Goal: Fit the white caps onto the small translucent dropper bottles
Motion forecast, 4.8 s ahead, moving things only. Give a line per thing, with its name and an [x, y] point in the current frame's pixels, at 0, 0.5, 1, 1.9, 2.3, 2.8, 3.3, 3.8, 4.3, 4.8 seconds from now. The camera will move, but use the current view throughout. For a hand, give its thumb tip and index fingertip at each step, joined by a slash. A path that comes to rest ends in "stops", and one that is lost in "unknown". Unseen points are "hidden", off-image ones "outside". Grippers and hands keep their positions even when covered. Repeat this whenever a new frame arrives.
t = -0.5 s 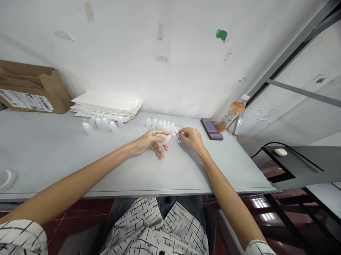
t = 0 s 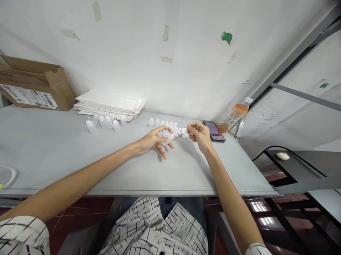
white cap with tether: [186, 130] [176, 134] [176, 136] [170, 136] [170, 139] [170, 137] [170, 136] [170, 137] [170, 142] [170, 138]
left hand: [172, 139]/[172, 133] [175, 141]/[171, 136] [175, 140]/[171, 136] [163, 126]/[162, 133] [162, 129]/[162, 134] stops
right hand: [187, 126]/[189, 129] [179, 131]/[180, 133] [178, 136]/[177, 133] [170, 139]/[169, 136] [170, 135]/[169, 140] [170, 133]/[168, 145] [168, 137]/[171, 146] [168, 138]/[169, 140] [168, 137]/[174, 149] [168, 137]/[169, 145]

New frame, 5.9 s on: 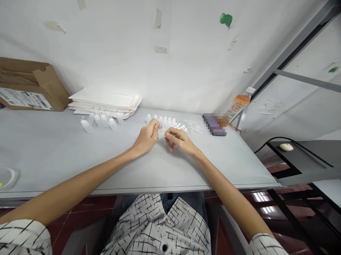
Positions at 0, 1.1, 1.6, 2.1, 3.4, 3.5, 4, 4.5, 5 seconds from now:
white cap with tether: [166, 134] [165, 133] [165, 132] [169, 131] [168, 128] stops
left hand: [158, 124]/[159, 129] [157, 123]/[158, 128] [159, 123]/[159, 128] [166, 127]/[167, 127] [167, 129]/[168, 129] stops
right hand: [164, 133]/[168, 140] [165, 132]/[166, 138] [165, 132]/[169, 139] [172, 124]/[171, 129] [175, 122]/[173, 133] stops

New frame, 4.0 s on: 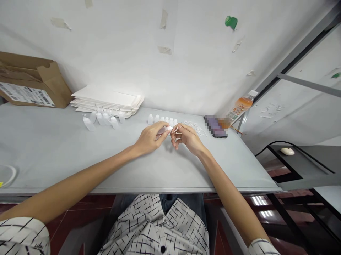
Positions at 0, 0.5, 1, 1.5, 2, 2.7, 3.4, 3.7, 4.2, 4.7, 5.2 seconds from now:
small translucent dropper bottle: [166, 130] [166, 130] [166, 129] [166, 129] [166, 129] [165, 132] [168, 134] stops
white cap with tether: [170, 128] [171, 129] [171, 127] [171, 127] [171, 128] [170, 131] [174, 132] stops
left hand: [168, 131]/[170, 129] [169, 132]/[171, 128] [169, 131]/[171, 127] [169, 131]/[171, 128] [169, 131]/[171, 128] [169, 133]/[171, 132] [174, 134]/[175, 133] [173, 133]/[174, 133] [174, 135]/[174, 137] [174, 136]/[175, 137] [170, 137]/[172, 132]
right hand: [177, 125]/[173, 133] [179, 125]/[175, 133] [178, 125]/[175, 133] [179, 124]/[175, 133] [179, 124]/[175, 134] [174, 128]/[174, 137] [178, 125]/[177, 139] [178, 129]/[179, 134] [177, 133]/[179, 136] [176, 135]/[178, 138] [179, 131]/[179, 134]

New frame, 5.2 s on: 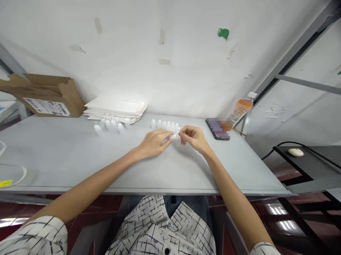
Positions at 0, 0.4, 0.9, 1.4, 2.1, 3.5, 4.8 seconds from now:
small translucent dropper bottle: [170, 138] [132, 142] [105, 138] [103, 137] [103, 133] stops
white cap with tether: [174, 137] [135, 140] [104, 134] [101, 134] [101, 129] stops
clear needle dropper tip: hidden hidden hidden hidden hidden [193, 132] [181, 135]
left hand: [172, 140]/[174, 136] [141, 145]/[140, 139] [108, 141]/[107, 141] [109, 140]/[104, 145] [110, 138]/[105, 143] [163, 141]/[167, 142] [170, 140]/[172, 137]
right hand: [179, 135]/[180, 137] [180, 130]/[182, 137] [178, 134]/[182, 140] [179, 135]/[180, 142] [182, 134]/[182, 140] [194, 133]/[192, 133] [182, 135]/[182, 137]

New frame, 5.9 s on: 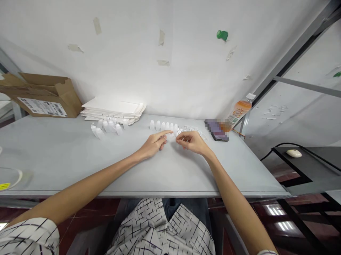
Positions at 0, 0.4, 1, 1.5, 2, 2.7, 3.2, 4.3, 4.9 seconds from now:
left hand: [166, 136]/[173, 133] [168, 137]/[175, 136] [169, 138]/[173, 137] [169, 142]/[172, 136] [171, 139]/[173, 140] [172, 140]/[173, 142] [170, 141]/[172, 137] [173, 140]/[174, 134] [173, 139]/[173, 133]
right hand: [177, 141]/[176, 143] [177, 138]/[174, 140] [176, 139]/[172, 139] [174, 139]/[172, 138] [174, 140]/[172, 140] [172, 140]/[174, 140] [173, 137]/[172, 137] [175, 133]/[175, 136] [174, 137]/[172, 135]

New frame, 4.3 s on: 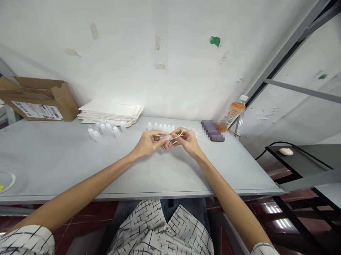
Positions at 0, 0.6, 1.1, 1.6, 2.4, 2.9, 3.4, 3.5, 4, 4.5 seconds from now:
right hand: [172, 134]/[172, 137] [172, 138]/[169, 136] [170, 138]/[169, 137] [170, 138]/[170, 138] [173, 139]/[172, 137] [171, 138]/[172, 136] [168, 139]/[168, 139] [168, 140]/[169, 139] [169, 141]/[171, 140] [170, 138]/[170, 135]

